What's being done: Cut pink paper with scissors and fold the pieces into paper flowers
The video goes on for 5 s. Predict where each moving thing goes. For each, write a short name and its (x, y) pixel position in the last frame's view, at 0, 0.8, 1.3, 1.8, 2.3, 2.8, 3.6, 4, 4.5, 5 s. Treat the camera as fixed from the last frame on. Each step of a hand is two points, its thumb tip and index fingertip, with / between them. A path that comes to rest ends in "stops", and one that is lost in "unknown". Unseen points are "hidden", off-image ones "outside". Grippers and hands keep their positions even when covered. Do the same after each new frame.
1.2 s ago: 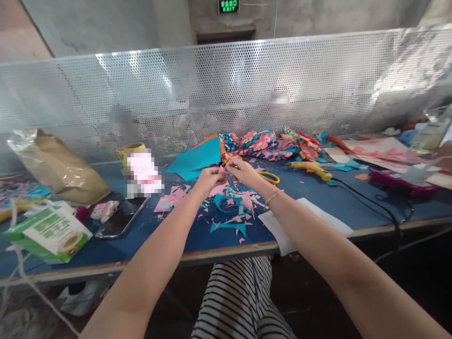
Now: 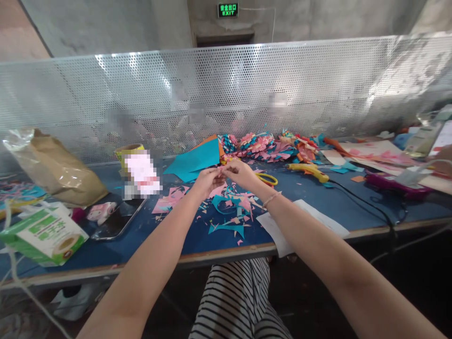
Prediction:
left hand: (224, 169)/(223, 171) (227, 174)/(224, 175) (219, 169)/(221, 170) (220, 170)/(220, 168) (221, 172)/(222, 171) (223, 173)/(222, 174) (220, 172)/(221, 169) (220, 171)/(219, 168) (220, 172)/(220, 169) (224, 178)/(224, 174)
right hand: (224, 172)/(222, 173) (223, 171)/(221, 173) (223, 174)/(220, 173) (222, 174)/(220, 173) (222, 175)/(220, 175) (222, 177)/(221, 178) (223, 177)/(220, 175) (222, 176)/(220, 175) (222, 177)/(220, 176) (224, 182)/(221, 181)

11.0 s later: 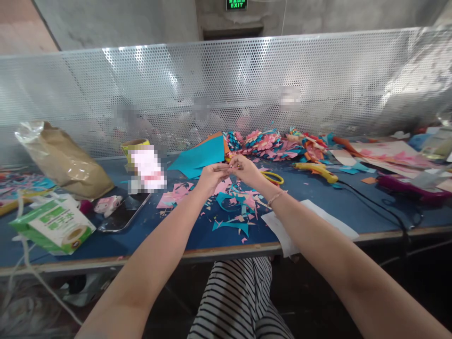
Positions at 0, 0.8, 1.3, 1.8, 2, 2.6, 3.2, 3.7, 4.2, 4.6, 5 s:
left hand: (232, 171)/(229, 167) (232, 173)/(230, 168) (229, 175)/(228, 169) stops
right hand: (229, 170)/(231, 166) (229, 170)/(231, 167) (228, 170)/(230, 170) (228, 172)/(230, 174) (226, 175)/(229, 175) (227, 173)/(230, 173) (227, 172)/(234, 179) stops

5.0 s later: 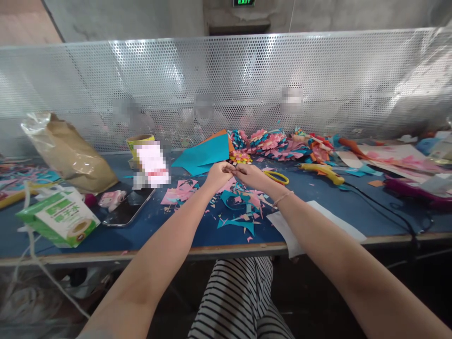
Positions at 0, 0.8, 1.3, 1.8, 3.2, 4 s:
left hand: (233, 176)/(235, 171) (230, 185)/(238, 181) stops
right hand: (233, 171)/(240, 177) (232, 181)/(238, 186) stops

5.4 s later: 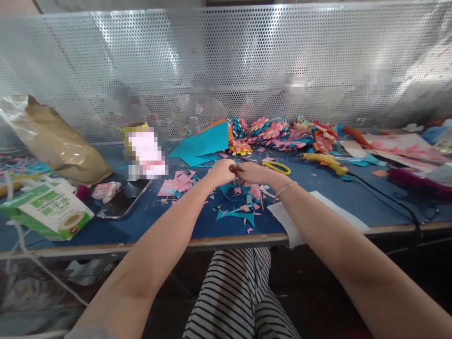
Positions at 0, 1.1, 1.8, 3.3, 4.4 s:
left hand: (231, 176)/(238, 173) (230, 177)/(237, 174) (230, 177)/(237, 174) (230, 176)/(237, 173) (235, 186)/(237, 184)
right hand: (235, 172)/(237, 177) (232, 173)/(236, 181) (234, 173)/(235, 178) (232, 173)/(234, 179) (237, 181)/(239, 184)

